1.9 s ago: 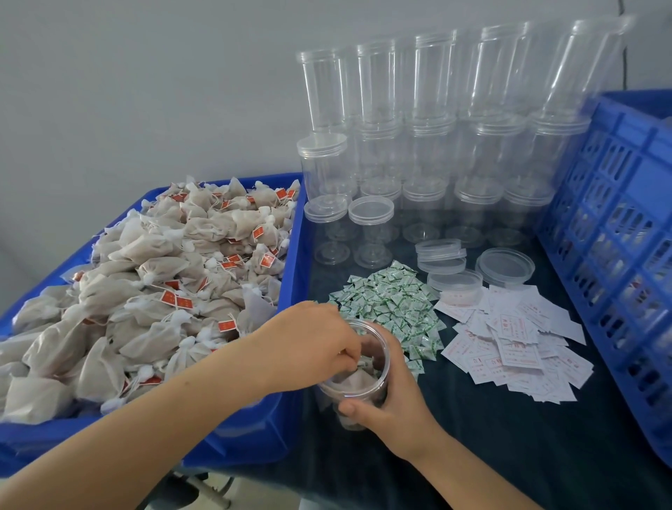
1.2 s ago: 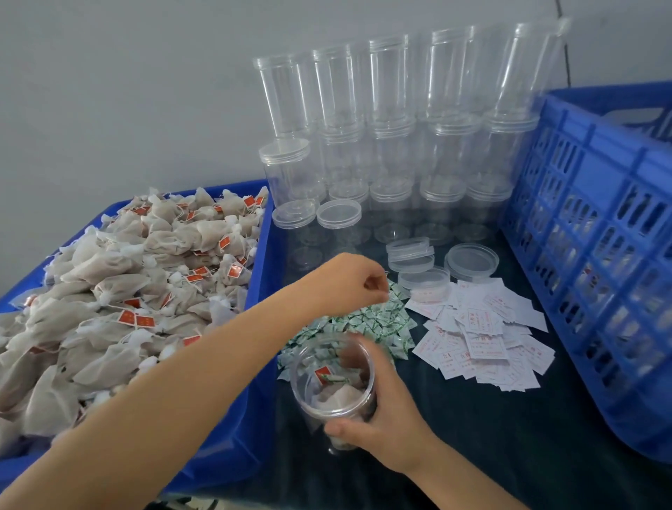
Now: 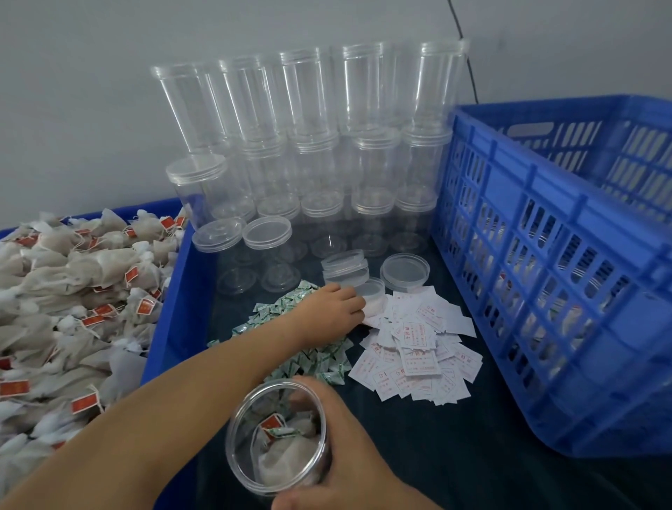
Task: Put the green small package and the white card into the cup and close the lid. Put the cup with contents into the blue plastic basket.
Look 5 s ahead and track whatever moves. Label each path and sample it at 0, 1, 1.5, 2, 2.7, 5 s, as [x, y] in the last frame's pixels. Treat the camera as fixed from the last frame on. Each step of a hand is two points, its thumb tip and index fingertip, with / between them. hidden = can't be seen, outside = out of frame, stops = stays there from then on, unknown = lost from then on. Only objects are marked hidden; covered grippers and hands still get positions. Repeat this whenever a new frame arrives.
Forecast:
clear plastic cup with tea bags: [279, 443] [279, 442] [280, 444] [282, 445] [292, 446] [603, 5]
white printed card: [372, 318] [368, 318] [361, 313] [307, 351] [306, 429] hidden
left hand: [333, 328]/[339, 328] [366, 324]/[358, 309] [357, 309]/[357, 304] [278, 342]/[279, 343] [271, 426]/[263, 454] [345, 341]/[346, 358]
right hand: [266, 489]/[282, 373] [263, 491]/[288, 372] [258, 491]/[288, 372] [275, 499]/[284, 384] [271, 489]/[288, 379] outside

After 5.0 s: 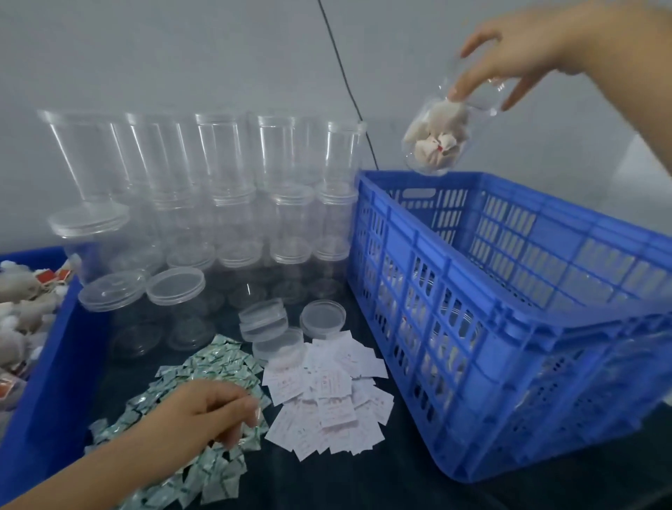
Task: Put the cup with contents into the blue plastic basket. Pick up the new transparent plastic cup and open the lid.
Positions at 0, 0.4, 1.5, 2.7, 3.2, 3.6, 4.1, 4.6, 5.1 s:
clear plastic cup with tea bags: [449, 120] [499, 252] hidden hidden hidden hidden hidden hidden hidden
clear plastic cup: [184, 314] [184, 314] [184, 314] [184, 314] [180, 311] [186, 310] [161, 304] [175, 325] [172, 333]
clear plastic screw lid: [175, 285] [175, 285] [175, 285] [175, 285] [173, 282] [180, 281] [172, 262] [212, 322] [228, 327]
left hand: [258, 404]/[260, 421] [251, 413]/[270, 410] [253, 444]/[265, 426] [213, 374]/[217, 376] [160, 357]/[164, 365] [162, 356]/[165, 361] [183, 342]/[124, 290] [187, 386]/[166, 302] [169, 370]/[183, 308]
right hand: [440, 93]/[451, 57] [492, 257]/[481, 219] [487, 315]/[470, 317] [174, 252]/[199, 247] [139, 307]/[186, 270] [155, 305]/[192, 271] [130, 275]/[185, 243] [186, 279]/[199, 322] [213, 295]/[205, 309]

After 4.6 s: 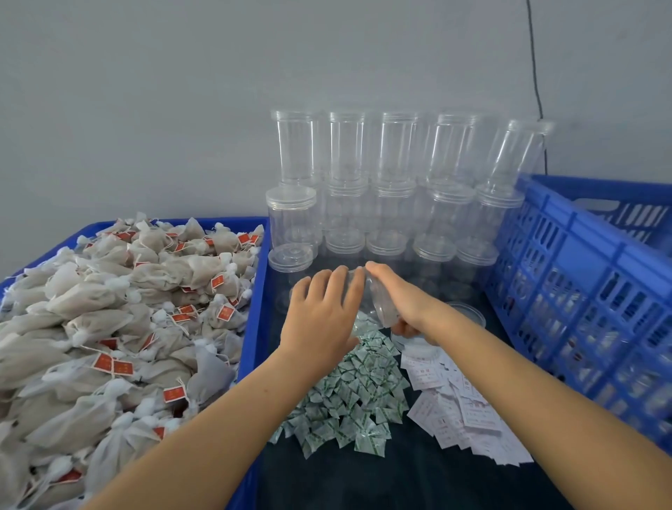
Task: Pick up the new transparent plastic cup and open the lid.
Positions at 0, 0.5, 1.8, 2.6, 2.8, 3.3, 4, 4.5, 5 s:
clear plastic cup: [350, 294] [347, 300] [362, 335] [369, 367] [364, 385] [355, 387] [370, 352] [372, 373] [386, 397]
clear plastic screw lid: [382, 299] [392, 306] [397, 336] [408, 349] [407, 358] [413, 349] [407, 338] [416, 353] [439, 356]
left hand: [352, 348]/[346, 273] [343, 330]/[361, 281] [365, 363]/[382, 295] [383, 392]/[383, 320] [374, 395]/[387, 344] [368, 358]/[399, 363] [383, 381]/[393, 295] [392, 402]/[398, 312] [391, 383]/[418, 360]
right hand: [367, 257]/[370, 296] [386, 274]/[371, 286] [388, 327]/[378, 309] [410, 384]/[376, 325] [417, 392]/[372, 338] [407, 380]/[392, 325] [387, 346]/[385, 315] [417, 381]/[387, 325] [448, 400]/[395, 325]

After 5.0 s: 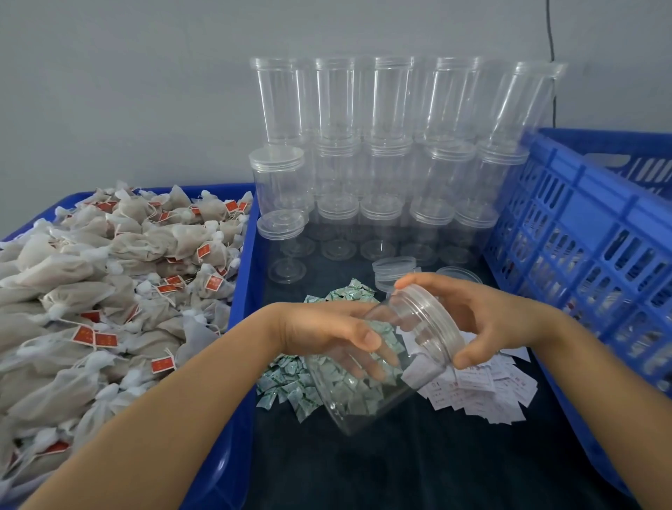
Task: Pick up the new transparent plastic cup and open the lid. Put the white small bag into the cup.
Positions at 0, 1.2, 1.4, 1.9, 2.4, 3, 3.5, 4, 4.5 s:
clear plastic cup: [378, 363] [361, 309] [367, 304] [357, 292] [354, 287] [346, 268] [312, 309] [286, 415] [289, 418]
clear plastic screw lid: [433, 321] [416, 266] [454, 236] [474, 263] [454, 279] [452, 284] stops
left hand: [382, 348]/[411, 325] [382, 329]/[369, 252] [385, 330]/[368, 248] [378, 321]/[347, 239] [373, 320]/[337, 236] [376, 303]/[326, 236] [311, 357]/[295, 274] [202, 338]/[193, 302] [198, 328]/[198, 330]
right hand: [441, 364]/[388, 290] [406, 237]/[384, 250] [450, 210]/[429, 213] [452, 259]/[485, 248] [438, 289]/[474, 259] [373, 271]/[379, 229] [289, 350]/[312, 271] [272, 473]/[283, 358] [270, 468]/[284, 368]

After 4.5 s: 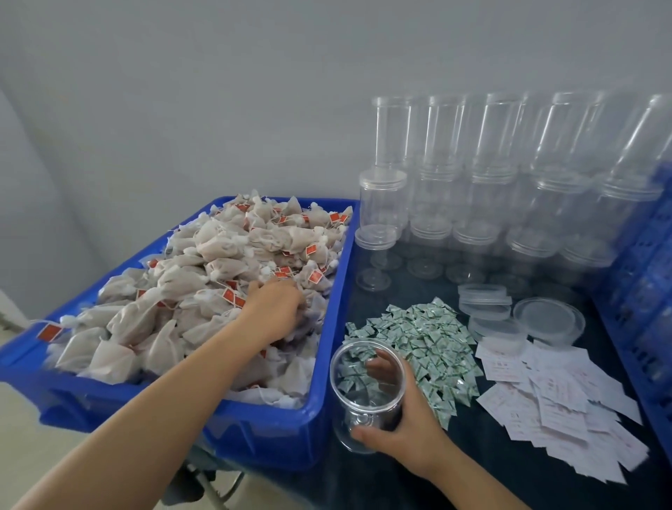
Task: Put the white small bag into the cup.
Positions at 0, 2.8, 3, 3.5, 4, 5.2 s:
small white tea bag: [295, 314] [367, 418] [370, 417] [364, 422] stops
small white tea bag with red tag: hidden hidden hidden hidden [293, 303] [310, 279]
left hand: [301, 309]/[300, 312] [367, 411]/[375, 405] [392, 383]/[384, 389] [311, 281]/[311, 264] [293, 309]/[297, 295] [316, 280]/[306, 280]

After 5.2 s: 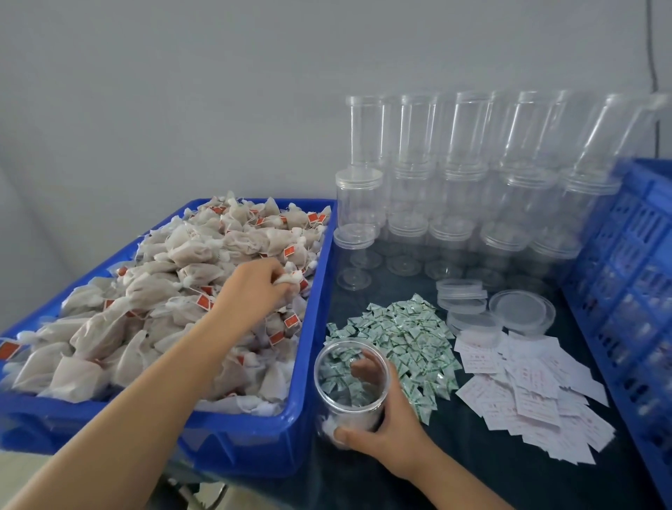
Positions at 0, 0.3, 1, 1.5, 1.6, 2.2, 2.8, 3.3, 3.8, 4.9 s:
small white tea bag with red tag: [288, 282] [305, 274] [355, 343] [360, 366] [362, 369] [366, 389] [361, 414] [360, 407] [363, 407] [364, 404]
left hand: [294, 283]/[283, 283] [317, 277]/[307, 278] [364, 347]/[357, 338] [360, 360]/[353, 356] [356, 357]/[353, 356] [361, 361]/[360, 367] [359, 394]/[363, 382] [369, 374]/[375, 384] [256, 282]/[269, 264] [239, 285]/[245, 288]

